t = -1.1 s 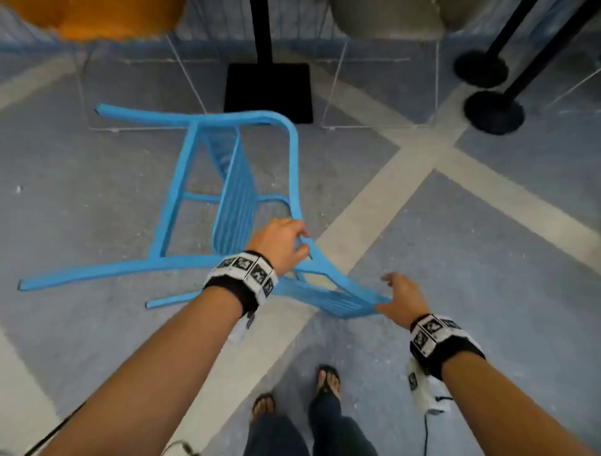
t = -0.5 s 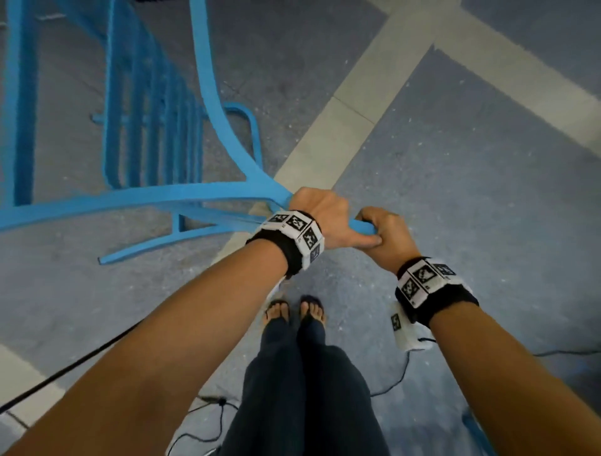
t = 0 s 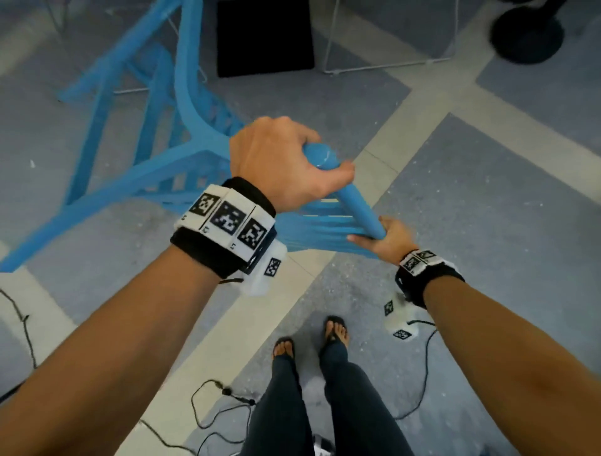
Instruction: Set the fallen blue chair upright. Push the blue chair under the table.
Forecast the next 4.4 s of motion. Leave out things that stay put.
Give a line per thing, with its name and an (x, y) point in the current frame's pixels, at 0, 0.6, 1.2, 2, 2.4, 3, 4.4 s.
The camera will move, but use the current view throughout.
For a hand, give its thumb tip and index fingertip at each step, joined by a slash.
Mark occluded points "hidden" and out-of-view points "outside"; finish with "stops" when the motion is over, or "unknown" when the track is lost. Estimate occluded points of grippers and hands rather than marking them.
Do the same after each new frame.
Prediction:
blue slatted chair: (208, 165) (68, 272) (169, 237) (168, 106) (160, 11) outside outside
left hand: (361, 163)/(305, 177) outside (20, 263)/(47, 265) (93, 138)/(105, 160) (81, 37)/(92, 63) outside outside
right hand: (345, 236)/(366, 239) (229, 267)/(278, 244) (217, 302)/(258, 285) (262, 110)/(276, 134) (237, 11)/(250, 34) outside outside

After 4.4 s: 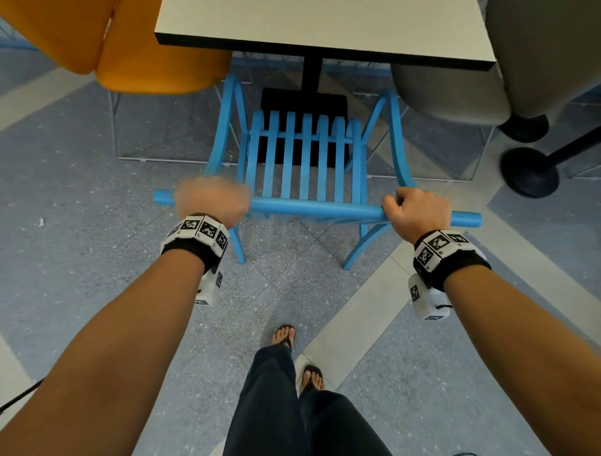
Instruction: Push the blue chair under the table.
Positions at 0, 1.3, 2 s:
left hand: (238, 184)/(225, 210) (248, 189)/(238, 215) (249, 183)/(241, 205)
right hand: (389, 197)/(400, 216) (402, 200)/(412, 218) (398, 197)/(408, 216)

